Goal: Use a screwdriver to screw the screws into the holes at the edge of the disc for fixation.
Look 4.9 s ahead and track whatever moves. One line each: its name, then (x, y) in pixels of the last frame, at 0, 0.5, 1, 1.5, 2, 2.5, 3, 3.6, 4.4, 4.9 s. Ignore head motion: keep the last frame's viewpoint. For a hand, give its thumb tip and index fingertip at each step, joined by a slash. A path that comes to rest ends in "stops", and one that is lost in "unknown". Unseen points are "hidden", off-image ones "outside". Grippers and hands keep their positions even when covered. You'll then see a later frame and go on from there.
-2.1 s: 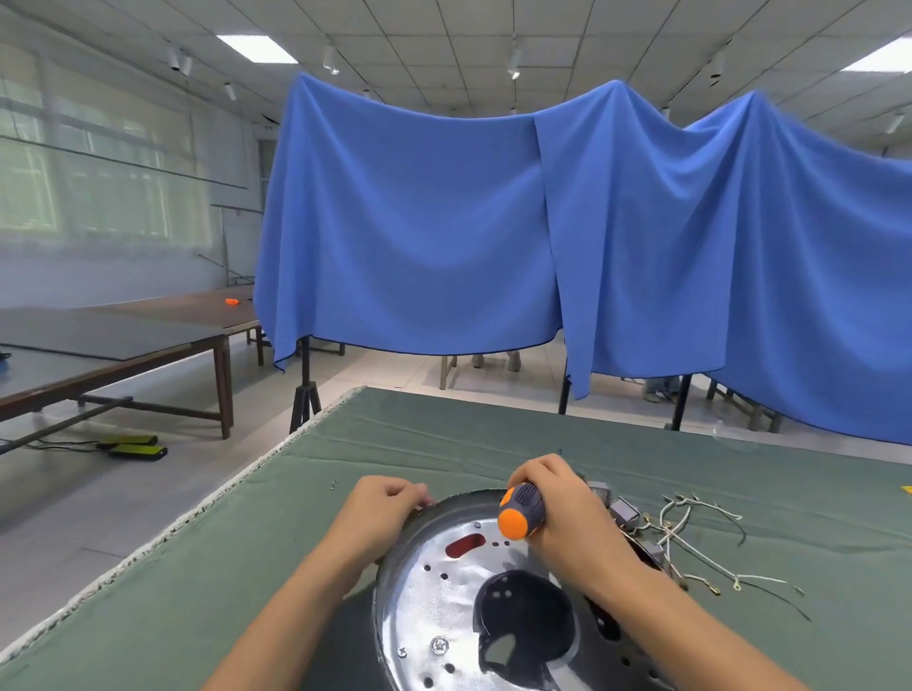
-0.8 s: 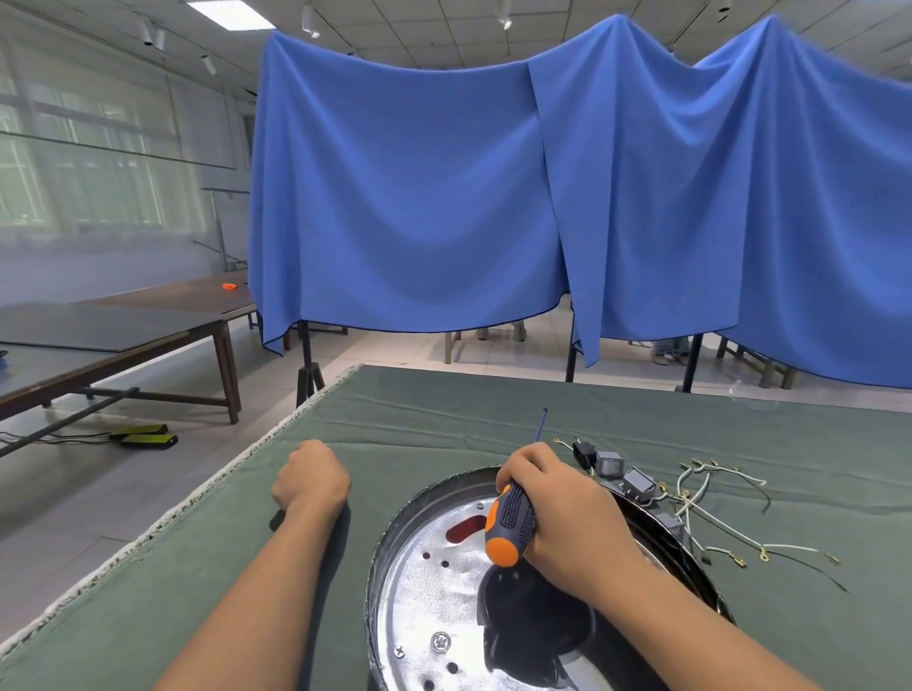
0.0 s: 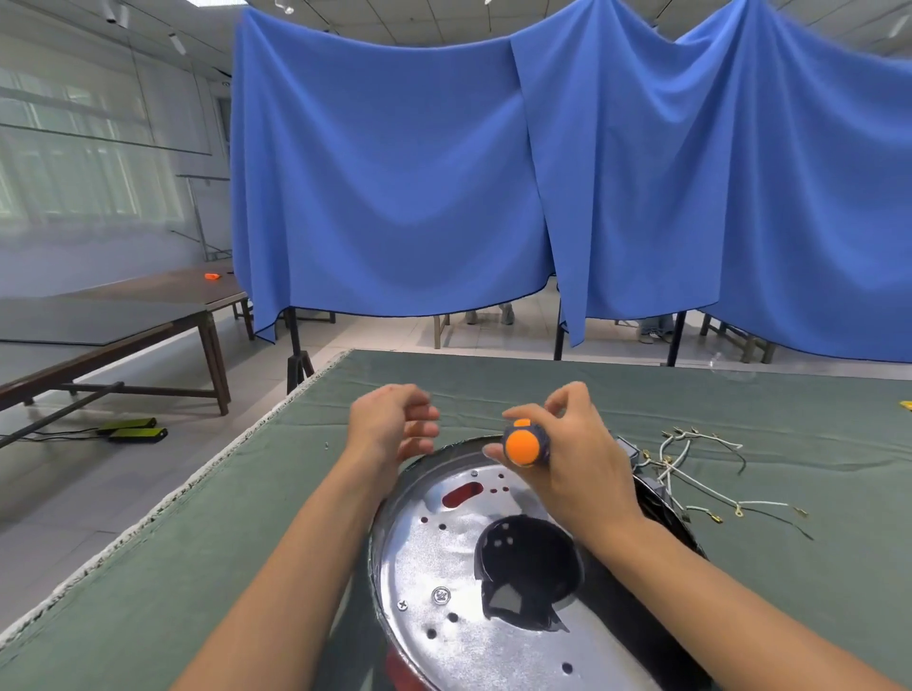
screwdriver with dark blue and orange handle: (526, 442) (551, 397) (568, 407) (538, 444) (539, 454) (557, 448) (556, 452) (586, 383) (684, 391) (618, 391)
round perforated metal disc housing with black rim: (530, 566) (530, 566) (530, 566) (530, 566) (530, 566) (530, 566) (530, 566) (530, 566) (514, 574) (548, 607)
small screw: hidden hidden hidden (384, 374) (381, 384) (397, 383) (394, 357) (403, 406) (539, 358) (485, 369)
left hand: (424, 401)/(427, 403) (485, 397)/(493, 403) (451, 391)/(457, 394) (388, 389)/(394, 379) (389, 387)/(399, 381) (400, 379)/(409, 377) (453, 379)/(471, 387) (478, 386)/(494, 389) (567, 456)/(541, 452) (445, 475)/(423, 484)
right hand: (494, 455)/(505, 420) (555, 418)/(520, 388) (562, 435)/(562, 380) (549, 466)/(514, 421) (556, 483)/(514, 434) (578, 477)/(527, 430) (558, 479)/(534, 437) (583, 378)/(575, 352) (650, 388)/(652, 372) (590, 390)/(590, 374)

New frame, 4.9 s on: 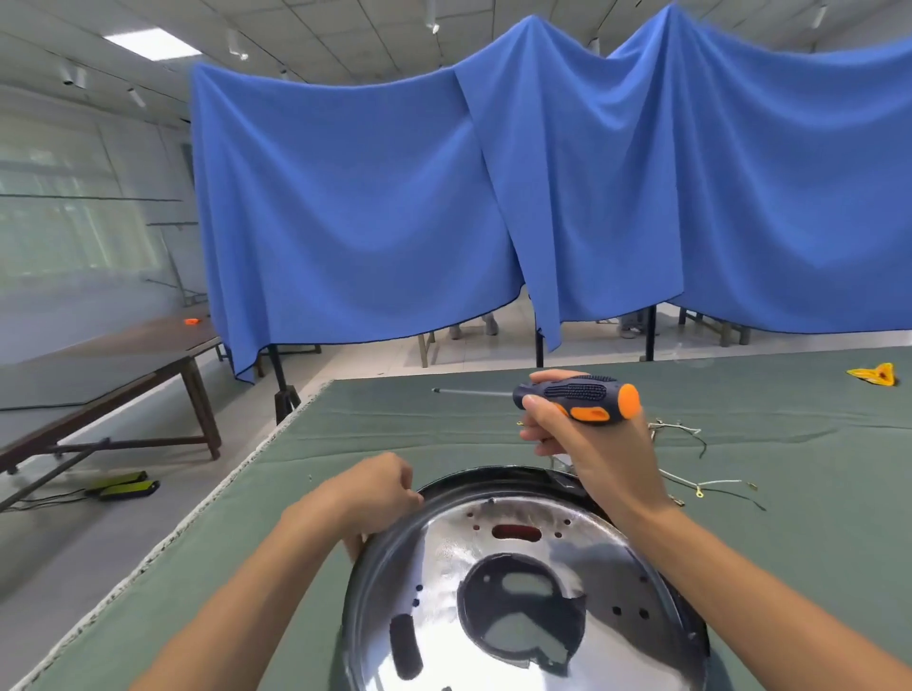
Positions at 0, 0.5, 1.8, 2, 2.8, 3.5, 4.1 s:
screwdriver with dark blue and orange handle: (556, 396) (517, 410) (477, 422) (479, 423) (503, 384) (500, 395) (476, 394)
round perforated metal disc housing with black rim: (522, 606) (514, 621) (505, 599) stops
small screw: (435, 390) (399, 412) (379, 427) (380, 425) (378, 447) (409, 521) (407, 523)
left hand: (418, 493)/(396, 504) (432, 502)/(408, 518) (402, 518)/(414, 521) (405, 518)/(411, 523) (400, 522)/(413, 525) (401, 519)/(406, 527) (401, 522)/(401, 534)
right hand: (530, 398)/(530, 384) (493, 416)/(491, 399) (454, 428)/(456, 413) (454, 429)/(457, 414) (474, 373)/(492, 397) (478, 384)/(502, 412) (457, 380)/(489, 411)

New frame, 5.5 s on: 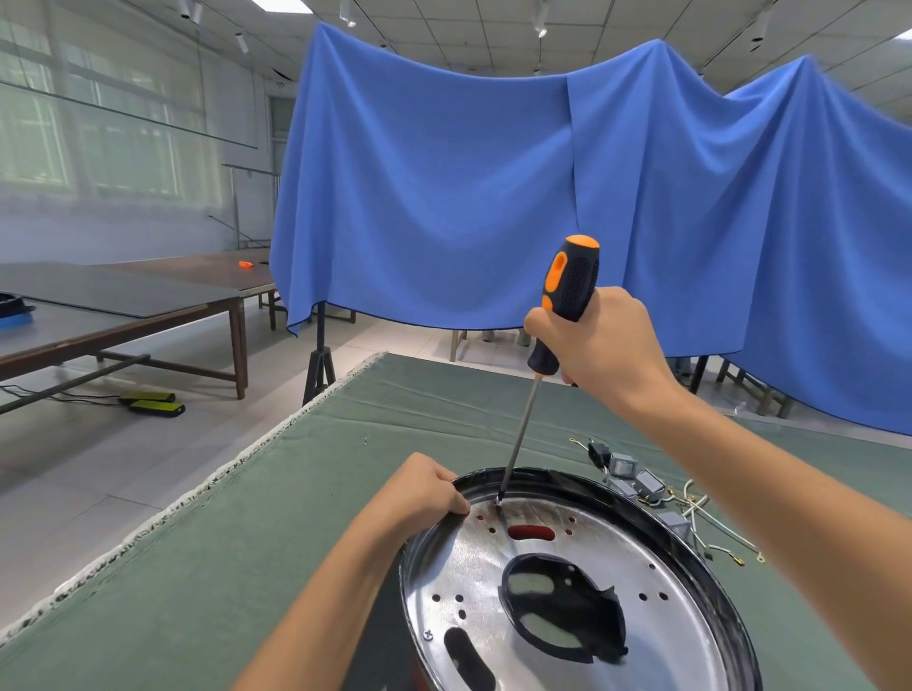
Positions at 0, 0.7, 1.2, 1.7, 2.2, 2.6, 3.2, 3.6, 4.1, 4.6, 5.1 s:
screwdriver with dark blue and orange handle: (547, 350) (537, 354) (541, 358) (539, 352) (518, 351) (520, 353) (536, 354) (550, 359) (545, 357) (547, 360) (536, 357)
left hand: (467, 502)/(461, 514) (465, 504)/(464, 516) (534, 433)/(536, 442) (529, 437)/(528, 432) (514, 444)/(520, 444) (510, 443)/(522, 442) (515, 458)/(519, 456) (455, 472)/(490, 454) (453, 479)/(494, 460) stops
right hand: (539, 318)/(567, 337) (523, 327)/(556, 352) (514, 319)/(544, 360) (506, 312)/(560, 306) (496, 321)/(522, 304) (495, 316)/(518, 307) (494, 307)/(543, 310) (512, 313)/(566, 308) (501, 309)/(567, 304) (513, 296)/(570, 257) (509, 290)/(564, 274)

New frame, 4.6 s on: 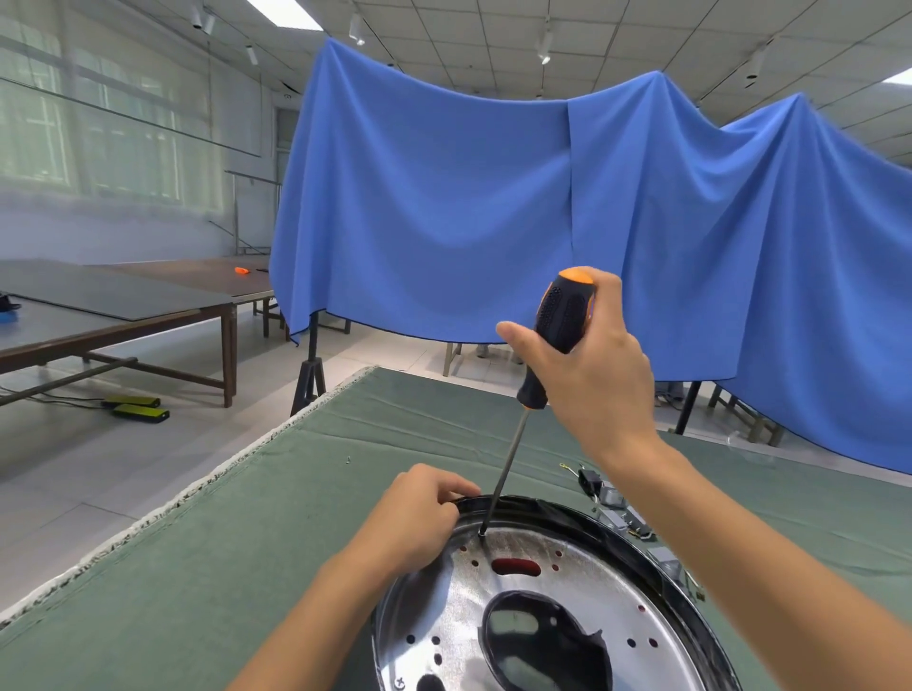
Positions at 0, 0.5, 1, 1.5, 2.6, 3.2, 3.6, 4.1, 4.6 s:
screwdriver with dark blue and orange handle: (536, 386) (525, 382) (525, 385) (522, 382) (531, 385) (535, 387) (544, 385) (542, 389) (567, 339)
left hand: (437, 505)/(481, 489) (437, 504)/(482, 487) (439, 506)/(485, 491) (439, 504)/(483, 490) (442, 504)/(482, 491) (443, 504)/(486, 490) (445, 508)/(484, 492) (478, 548)/(498, 489) (468, 504)/(470, 482)
right hand: (503, 318)/(563, 281) (499, 312)/(557, 297) (497, 295)/(540, 281) (515, 310)/(540, 313) (525, 332)/(537, 318) (534, 311)/(564, 311) (544, 311)/(570, 312) (541, 311)/(588, 305) (571, 276)/(613, 274)

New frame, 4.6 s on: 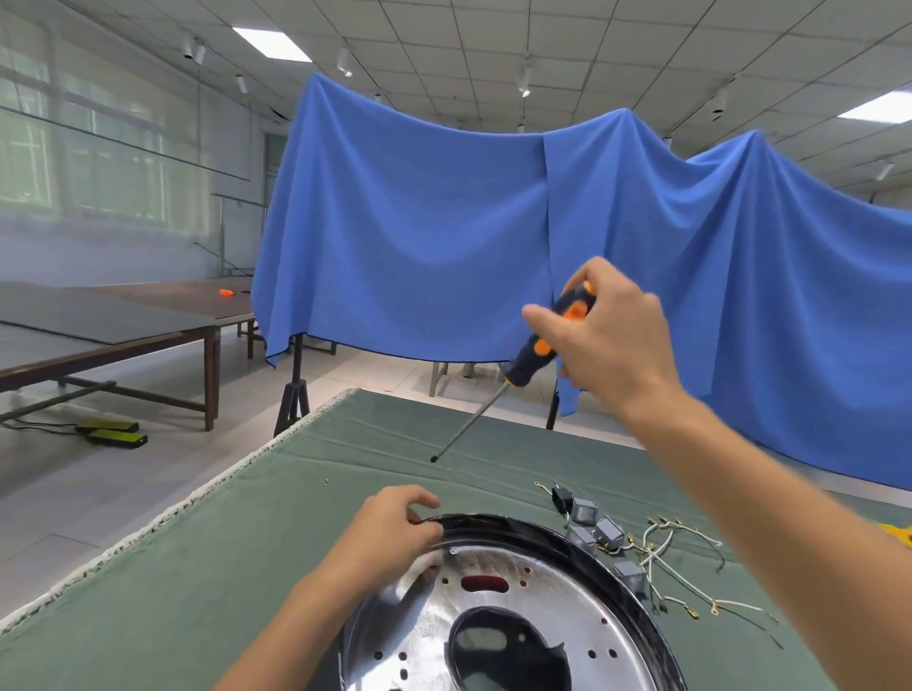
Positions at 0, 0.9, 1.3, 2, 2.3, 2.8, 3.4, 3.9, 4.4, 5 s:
screwdriver with dark blue and orange handle: (524, 365) (460, 501) (461, 502) (465, 500) (460, 505) (447, 512) (443, 513) (444, 515) (439, 516) (448, 518)
small screw: (326, 483) hidden hidden hidden hidden (339, 459) (336, 464) (337, 463) (330, 464) (344, 463)
left hand: (439, 523)/(442, 501) (329, 505)/(337, 512) (325, 479)/(316, 492) (370, 470)/(376, 473) (349, 471)/(357, 470) (335, 475)/(351, 465) (336, 458)/(355, 449) (338, 456)/(351, 450) (332, 459)/(339, 449) (342, 459)/(367, 453)
right hand: (526, 307)/(564, 305) (457, 502)/(457, 489) (455, 501)/(458, 486) (462, 503)/(469, 491) (450, 510)/(464, 502) (448, 512)/(457, 516) (440, 515)/(447, 516) (440, 512)/(451, 519) (442, 517)/(451, 536) (447, 513)/(457, 538)

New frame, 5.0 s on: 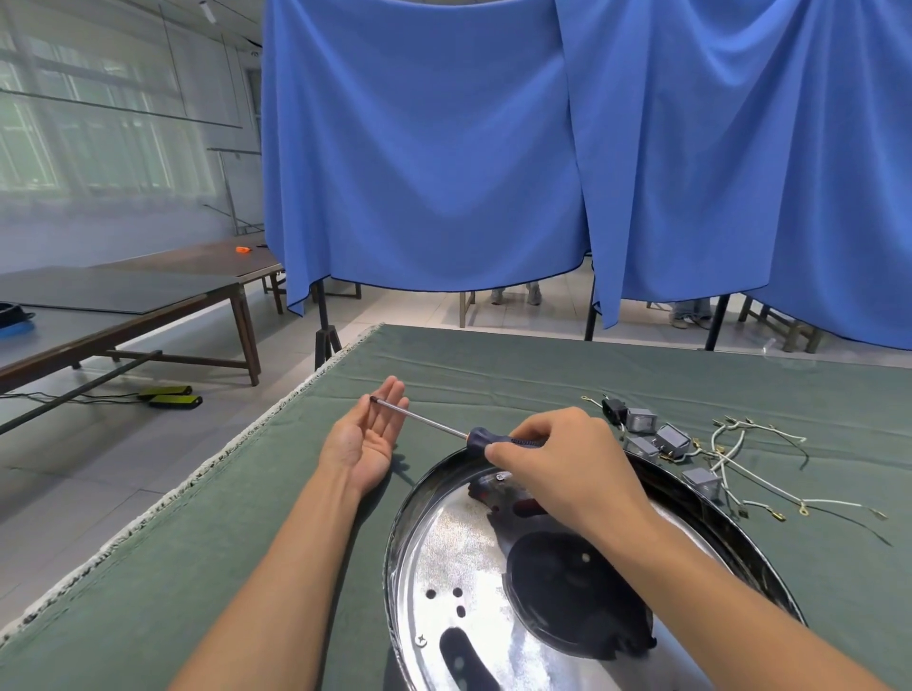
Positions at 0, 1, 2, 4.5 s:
screwdriver with dark blue and orange handle: (490, 445) (664, 364) (698, 383) hidden
round perforated metal disc housing with black rim: (580, 594) (580, 594) (612, 639) (623, 523)
small screw: (372, 399) (464, 384) (542, 358) hidden
left hand: (370, 395)/(395, 386) (468, 370)/(502, 391) (462, 486)/(485, 490) (477, 368)/(523, 381)
right hand: (488, 439)/(503, 464) (596, 353)/(597, 352) (633, 376)/(636, 354) unknown

